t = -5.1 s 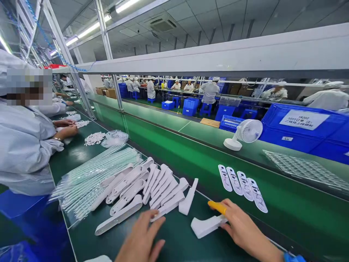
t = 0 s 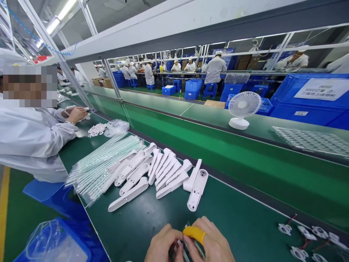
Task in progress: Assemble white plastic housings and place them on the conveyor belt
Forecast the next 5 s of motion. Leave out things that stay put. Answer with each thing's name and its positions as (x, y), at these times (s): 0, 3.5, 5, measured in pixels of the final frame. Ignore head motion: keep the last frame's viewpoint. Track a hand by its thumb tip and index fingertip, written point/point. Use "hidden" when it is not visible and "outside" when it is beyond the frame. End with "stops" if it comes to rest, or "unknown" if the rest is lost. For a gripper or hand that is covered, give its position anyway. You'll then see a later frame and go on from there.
white plastic housing: (193, 176) (193, 176) (197, 200)
clear sheet of adhesive pieces: (184, 249) (177, 243) (177, 243)
left hand: (178, 241)/(184, 244) (172, 238)/(166, 225) unknown
right hand: (190, 230)/(185, 237) (192, 173)/(197, 179) unknown

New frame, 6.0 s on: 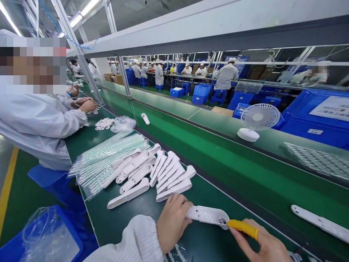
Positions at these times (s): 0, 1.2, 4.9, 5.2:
white plastic housing: (207, 215) (194, 237) outside outside
clear sheet of adhesive pieces: (178, 255) (178, 255) (171, 252) (176, 247)
left hand: (188, 218)/(194, 207) (179, 249)/(188, 232) (180, 235)/(176, 245) (176, 235)/(174, 245)
right hand: (238, 229)/(233, 231) (215, 238)/(206, 220) unknown

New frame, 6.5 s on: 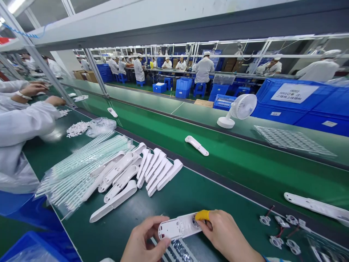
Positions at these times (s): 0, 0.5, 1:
white plastic housing: (181, 226) (181, 230) (183, 234)
left hand: (171, 234)/(169, 219) (172, 238)/(170, 223) (171, 243)/(170, 226)
right hand: (201, 217)/(204, 229) (209, 230)/(206, 235) (209, 228)/(204, 233)

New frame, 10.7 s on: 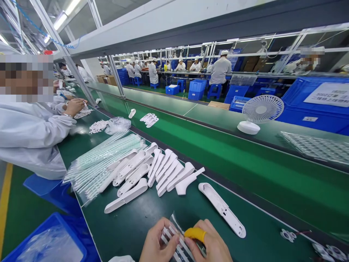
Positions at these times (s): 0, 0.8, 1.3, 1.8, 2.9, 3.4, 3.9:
white plastic housing: (221, 209) (222, 209) (211, 197) (196, 212) (199, 225) stops
clear sheet of adhesive pieces: (177, 242) (166, 224) hidden hidden hidden hidden hidden
left hand: (182, 229)/(176, 235) (199, 239)/(200, 229) unknown
right hand: (189, 232)/(188, 242) (207, 189)/(205, 194) (217, 186)/(212, 189) unknown

